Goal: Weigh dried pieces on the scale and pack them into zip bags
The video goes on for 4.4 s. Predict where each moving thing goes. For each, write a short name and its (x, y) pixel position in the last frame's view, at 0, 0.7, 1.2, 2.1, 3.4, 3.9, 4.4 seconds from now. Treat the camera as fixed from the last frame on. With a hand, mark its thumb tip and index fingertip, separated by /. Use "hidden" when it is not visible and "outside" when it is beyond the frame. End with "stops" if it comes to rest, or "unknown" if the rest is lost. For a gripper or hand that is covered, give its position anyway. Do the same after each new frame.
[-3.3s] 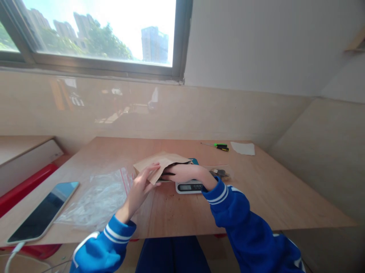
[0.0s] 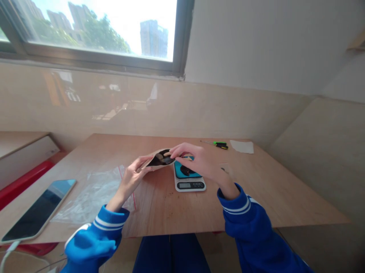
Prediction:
kraft paper pouch with red label: (159, 160) (148, 147) (149, 146) (150, 147) (150, 147) (150, 147) (155, 144)
clear zip bag with red seal: hidden hidden hidden hidden (159, 200) (128, 192) (138, 165)
left hand: (152, 166)/(153, 158) (138, 144)/(137, 146) (140, 147)/(135, 144) (126, 190)/(129, 186) (142, 200)/(140, 197) (120, 170)/(125, 164) (145, 137)/(142, 140)
right hand: (177, 158)/(172, 159) (181, 159)/(179, 160) (197, 158)/(193, 158) (182, 201)/(176, 203) (178, 191)/(176, 191) (201, 173)/(196, 173) (200, 179)/(195, 180)

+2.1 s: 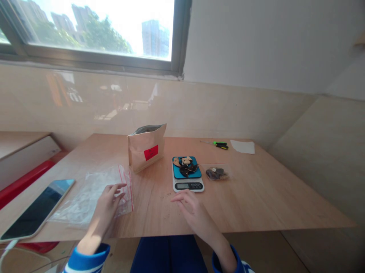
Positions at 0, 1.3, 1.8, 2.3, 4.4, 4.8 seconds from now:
clear zip bag with red seal: hidden (154, 201) (123, 192) (135, 165) (138, 166) (144, 155)
pale oval dried slice: hidden hidden hidden hidden (203, 163) (204, 171)
left hand: (123, 190)/(126, 186) (137, 201)/(136, 198) (115, 170)/(120, 164) (142, 138)/(139, 140) (132, 139)/(136, 141) (134, 132)/(127, 130)
right hand: (178, 202)/(172, 204) (174, 192)/(172, 191) (199, 173)/(194, 174) (197, 180)/(193, 180) (207, 158)/(199, 146) (194, 171)/(193, 165)

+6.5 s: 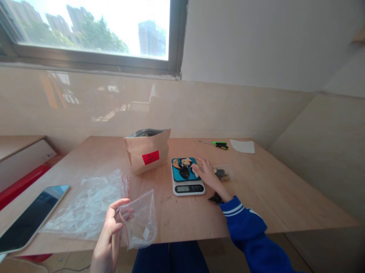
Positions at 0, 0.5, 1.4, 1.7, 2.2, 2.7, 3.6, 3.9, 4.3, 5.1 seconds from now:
clear zip bag with red seal: (139, 220) (161, 229) (168, 230) (164, 225) (152, 215) (148, 216) (147, 220) (140, 220) (150, 222) (158, 229)
curved dark dried piece: (215, 199) (215, 199) (215, 199) (215, 199) (215, 199) (215, 199) (186, 167) (182, 171) stops
broad dark dried piece: (184, 172) (184, 172) (184, 172) (184, 172) (183, 173) (234, 185) (237, 194) stops
left hand: (120, 217)/(125, 202) (143, 225)/(147, 208) (163, 227)/(164, 215) (147, 223)/(146, 217) (131, 223)/(128, 213) (127, 220)/(126, 212) (124, 223)/(123, 214) (116, 226)/(116, 218) (130, 222)/(128, 214) (141, 226)/(137, 221)
right hand: (195, 165)/(196, 161) (205, 178)/(205, 169) (183, 223)/(177, 214) (184, 213)/(178, 200) (183, 175)/(183, 171) (232, 187)/(230, 185) (191, 171)/(189, 174) (189, 173)/(185, 174) (230, 218)/(222, 214) (233, 232)/(225, 228)

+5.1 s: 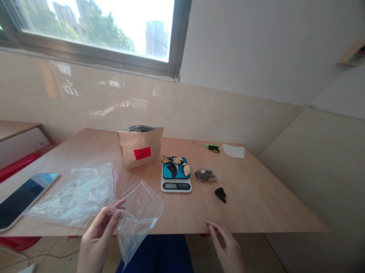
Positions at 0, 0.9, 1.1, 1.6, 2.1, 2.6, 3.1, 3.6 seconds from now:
clear zip bag with red seal: (139, 218) (134, 220) (130, 219) (121, 219) (131, 219) (129, 220) (129, 221) (112, 227)
tan dried piece with dark rim: (166, 160) (166, 160) (166, 160) (169, 151) (204, 199) stops
left hand: (123, 213)/(121, 210) (115, 212)/(117, 209) (110, 212)/(112, 208) (99, 216)/(100, 213) (111, 210)/(114, 207) (112, 212)/(113, 209) (111, 214)/(111, 210) (92, 215)/(90, 222)
right hand: (211, 227)/(205, 224) (189, 180)/(184, 179) (177, 160)/(175, 158) (170, 154)/(170, 152) (207, 202)/(206, 197) (204, 231)/(198, 224) (198, 235)/(191, 230) (155, 147)/(151, 132)

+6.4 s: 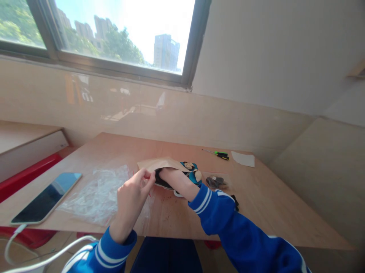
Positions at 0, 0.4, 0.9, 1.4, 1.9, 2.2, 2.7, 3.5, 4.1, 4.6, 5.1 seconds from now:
kraft paper pouch with red label: (160, 168) (160, 164) (150, 142) (153, 144) (151, 149) stops
clear zip bag with red seal: (145, 209) (144, 186) (145, 159) (144, 168) (163, 210) (159, 207) (161, 202) (149, 201) (147, 201) (143, 203) (151, 207)
broad dark dried piece: (236, 202) (236, 202) (236, 202) (236, 202) (236, 202) (236, 202) (236, 202) (234, 201) (233, 201) (198, 171) (197, 177)
pale oval dried slice: (198, 176) (198, 176) (198, 176) (198, 176) (198, 176) (198, 176) (198, 176) (222, 177) (247, 201) (248, 205) (248, 205)
narrow tan dried slice: hidden (177, 168) (186, 163) (180, 165) stops
left hand: (153, 174)/(149, 182) (149, 156)/(146, 164) (139, 135)/(138, 139) (145, 137)/(140, 140) (144, 190)/(156, 186) (147, 206)/(150, 199) (161, 201)/(155, 186) (135, 192)/(136, 182) (134, 191)/(133, 182) (126, 195)/(126, 185) unknown

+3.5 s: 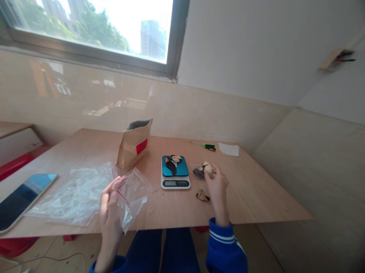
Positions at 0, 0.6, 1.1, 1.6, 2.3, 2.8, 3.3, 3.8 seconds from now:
clear zip bag with red seal: (132, 196) (130, 196) (126, 199) (134, 202) (145, 207) (141, 197) (152, 181) (149, 185)
broad dark dried piece: (216, 189) (217, 190) (184, 163) (182, 169) (182, 169) (182, 169) (180, 166) (182, 163)
pale oval dried slice: (208, 168) (229, 188) (231, 191) stops
left hand: (116, 189)/(118, 178) (114, 188)/(115, 179) (105, 192)/(107, 182) unknown
right hand: (207, 171)/(209, 166) (216, 191)/(217, 184) (184, 164)/(182, 162) (218, 197)/(213, 194) (155, 211)/(149, 207) (185, 175)/(182, 170) (173, 170)/(178, 162) (182, 167)/(179, 166)

